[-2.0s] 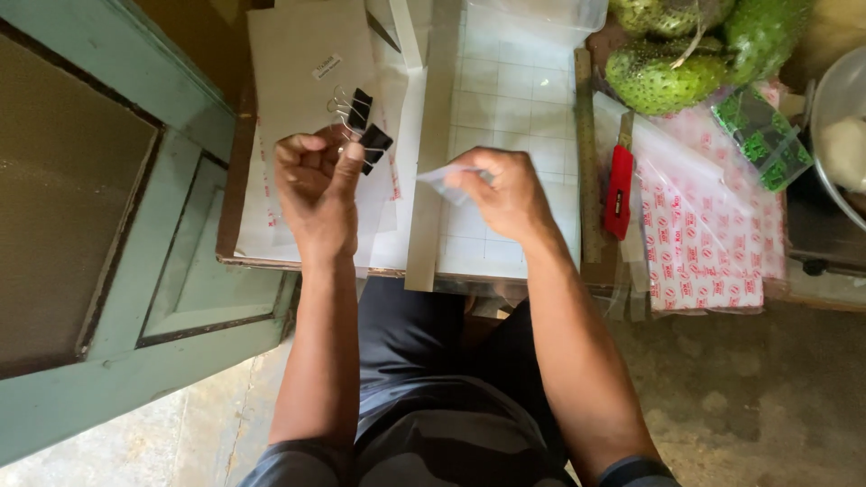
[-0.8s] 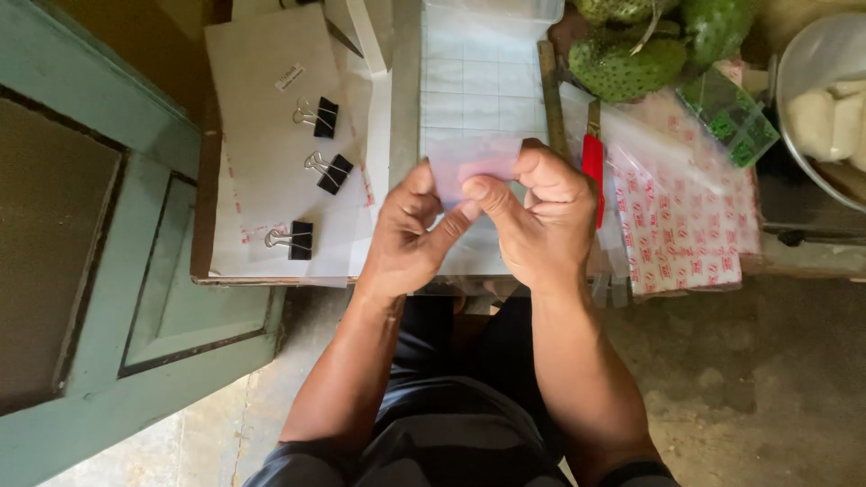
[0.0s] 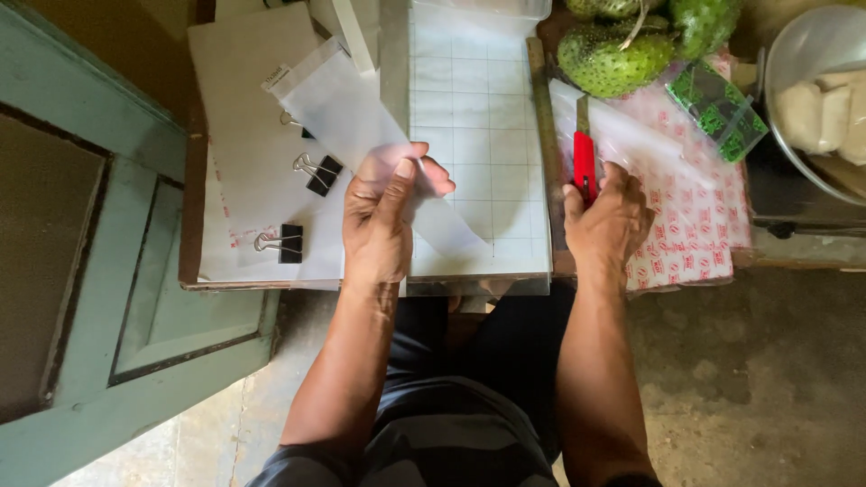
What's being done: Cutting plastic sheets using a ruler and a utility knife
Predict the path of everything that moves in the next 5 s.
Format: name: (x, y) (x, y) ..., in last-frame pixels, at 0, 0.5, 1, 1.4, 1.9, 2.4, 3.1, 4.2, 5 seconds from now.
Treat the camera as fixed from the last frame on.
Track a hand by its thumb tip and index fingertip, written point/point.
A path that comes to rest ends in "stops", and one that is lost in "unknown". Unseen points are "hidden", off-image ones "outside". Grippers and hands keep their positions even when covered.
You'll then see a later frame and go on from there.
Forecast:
translucent plastic strip: (383, 152) (405, 145) (441, 168) (429, 175) (439, 168) (443, 164) (448, 207) (457, 176) (451, 186)
red utility knife: (583, 160) (617, 164) (625, 177) stops
left hand: (407, 163)/(423, 148) (432, 155)/(447, 138) (389, 155)/(393, 135) (364, 205)/(371, 187) (383, 204)/(361, 160) (373, 205)/(353, 162) (327, 162)/(387, 115) (435, 139)/(451, 118) (408, 149)/(423, 141)
right hand: (571, 188)/(606, 166) (607, 197)/(634, 169) (507, 195)/(500, 197) (510, 186)/(503, 173) (527, 184)/(577, 134) (514, 190)/(549, 137) (501, 221)/(508, 203) (522, 218)/(544, 189) (504, 227)/(503, 216)

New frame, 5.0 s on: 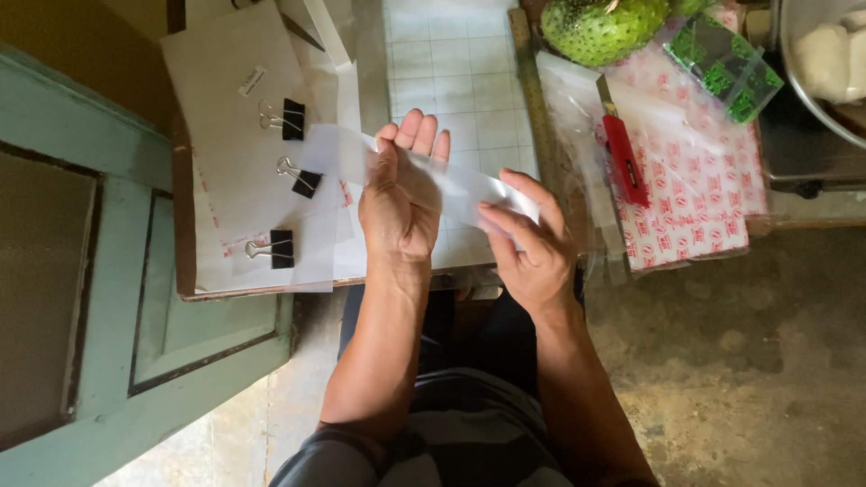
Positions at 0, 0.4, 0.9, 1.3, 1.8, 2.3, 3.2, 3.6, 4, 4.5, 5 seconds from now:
translucent plastic strip: (426, 180) (420, 188) (411, 194) (365, 180) (362, 186) (376, 191) (367, 192) (333, 183) (347, 184) (373, 219) (347, 263)
left hand: (381, 144)/(394, 135) (371, 157)/(383, 147) (322, 156)/(362, 152) (296, 207)/(351, 142) (306, 162)/(345, 147) (278, 153)/(329, 139) (289, 161)/(335, 142) (285, 185)/(345, 171) (312, 180)/(366, 171) (316, 185)/(343, 189) (294, 222)/(316, 224)
right hand: (484, 218)/(480, 207) (480, 240)/(491, 213) (473, 236)/(481, 225) (487, 231)/(485, 221) (484, 241)/(488, 225) (474, 250)/(586, 215) (473, 238)/(570, 230) (552, 251)/(503, 223) (481, 270)/(481, 284) (493, 280)/(492, 306) (434, 233)/(424, 222)

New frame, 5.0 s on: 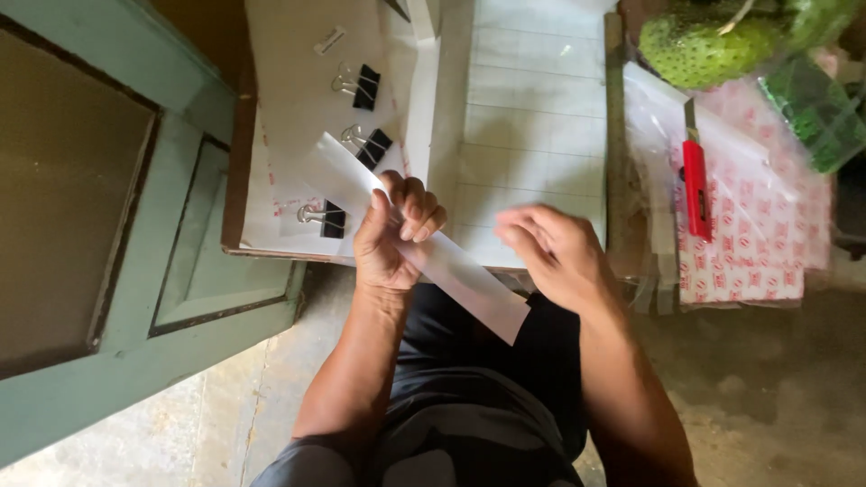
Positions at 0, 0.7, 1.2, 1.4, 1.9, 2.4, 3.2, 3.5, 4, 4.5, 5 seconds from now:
translucent plastic strip: (419, 243) (400, 246) (441, 250) (465, 255) (499, 263) (513, 272) (516, 280) (515, 283) (510, 284) (512, 284) (509, 240)
black binder clip: (372, 149) (366, 145) (426, 101) (466, 96) (515, 103) (533, 125) (502, 161) (503, 163) (501, 163) (501, 168) (477, 158)
left hand: (375, 192)/(394, 199) (383, 215)/(388, 224) (445, 231)/(445, 238) (475, 237)/(475, 236) (516, 241)/(510, 245) (536, 247)/(525, 255) (543, 260)/(531, 267) (540, 262)/(529, 272) (535, 264)/(525, 271) (528, 262)/(552, 251) (511, 162)/(502, 139)
right hand: (507, 228)/(496, 216) (347, 132)/(345, 127) (444, 64)/(450, 76) (484, 60)/(489, 65) (542, 68)/(518, 47) (548, 69)/(536, 72) (505, 111)/(494, 110) (506, 117)/(492, 111) (504, 122)/(488, 111) (503, 135)/(483, 115) (488, 171)/(492, 81)

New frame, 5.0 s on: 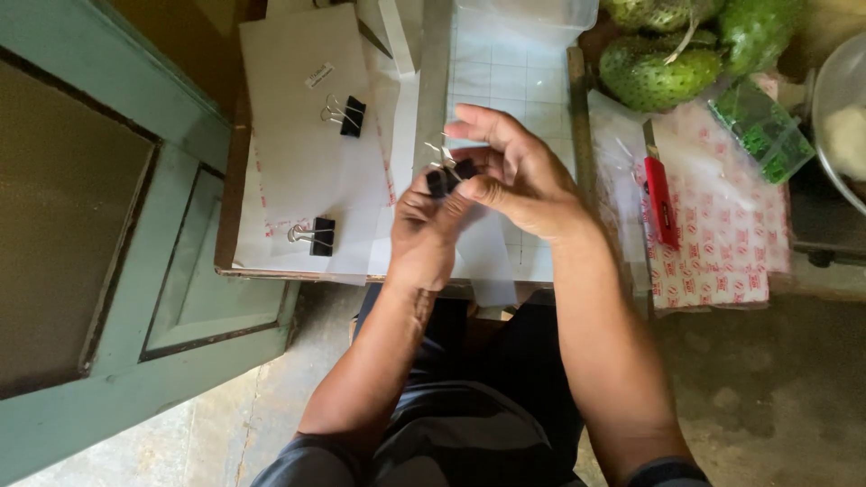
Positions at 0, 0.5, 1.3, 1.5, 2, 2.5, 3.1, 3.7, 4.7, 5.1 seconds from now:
translucent plastic strip: (483, 250) (445, 161) (476, 166) (476, 158) (468, 145) (473, 147) (468, 145) (472, 143) stops
black binder clip: (449, 176) (363, 128) (368, 148) (364, 142) (355, 138) stops
left hand: (480, 179)/(473, 159) (375, 124)/(366, 116) (384, 147)/(350, 132) (379, 141)/(348, 132) (376, 138)/(356, 137) (367, 146)/(358, 142) (360, 144)/(347, 139) (362, 139)/(347, 135) (378, 134)/(362, 134) (368, 142)/(361, 147)
right hand: (459, 187)/(461, 109) (506, 193)/(503, 168) (590, 220)/(614, 201) (590, 241)/(613, 226) (597, 222)/(598, 206) (562, 204)/(571, 166) stops

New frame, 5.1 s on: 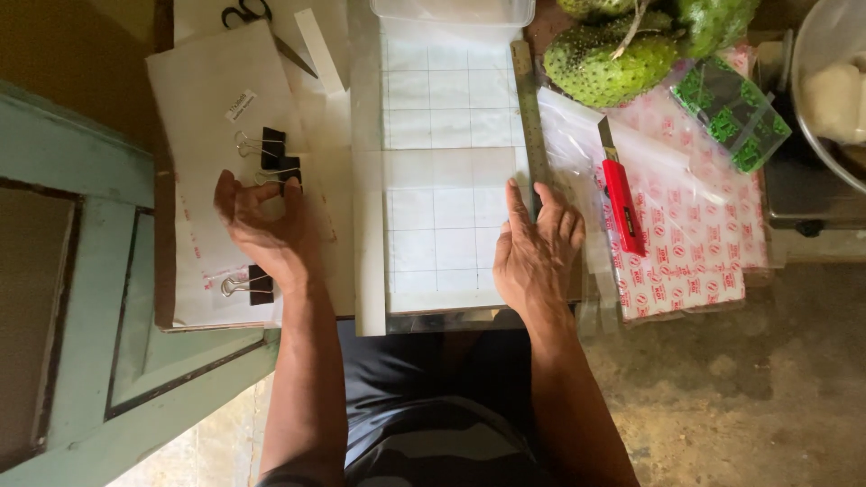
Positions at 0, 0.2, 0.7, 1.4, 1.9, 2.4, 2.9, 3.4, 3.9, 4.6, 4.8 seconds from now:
metal ruler: (536, 153) (536, 153) (536, 153) (536, 153) (536, 153) (536, 153) (536, 153) (536, 153) (541, 157) (561, 170) (544, 169)
left hand: (293, 182)/(285, 189) (296, 183)/(282, 188) (293, 179)/(274, 185) (292, 184)/(276, 188) (284, 174)/(246, 173) (417, 174)/(414, 167) (464, 188)/(467, 167) stops
right hand: (509, 226)/(510, 182) (509, 227)/(512, 181) (509, 225)/(520, 177) (510, 226)/(512, 183) (510, 228)/(515, 181) (528, 221)/(543, 177) (541, 282)/(565, 252) (556, 285)/(574, 260) (559, 269)/(573, 241) (596, 268)/(590, 242) (568, 282)/(580, 242)

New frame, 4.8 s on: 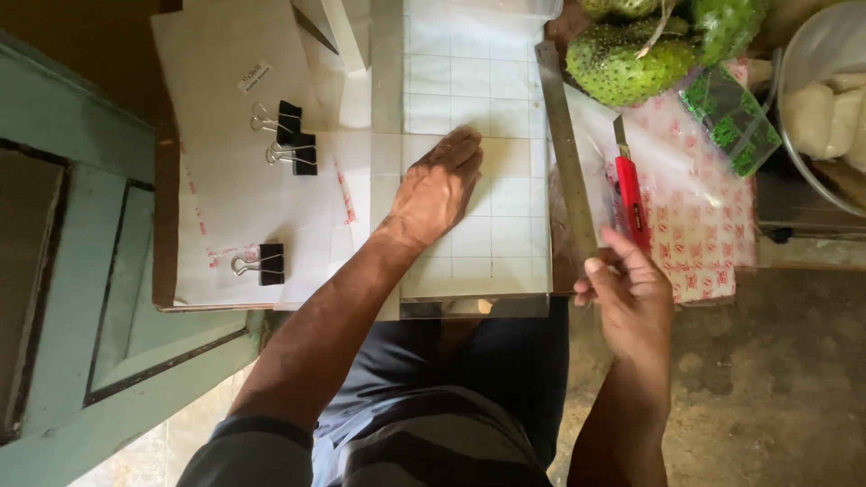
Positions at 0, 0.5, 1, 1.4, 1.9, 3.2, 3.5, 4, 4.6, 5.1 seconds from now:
metal ruler: (567, 160) (515, 167) (493, 169) (491, 163) stops
left hand: (483, 175)/(484, 153) (481, 172)/(489, 141) (476, 163)/(488, 126) (470, 160)/(486, 132) (464, 164)/(473, 149) (471, 164)/(487, 149) stops
right hand: (591, 269)/(602, 232) (527, 285)/(536, 251) (500, 284)/(512, 248) (492, 279)/(506, 246) (498, 277)/(508, 245) (474, 275)/(498, 240) stops

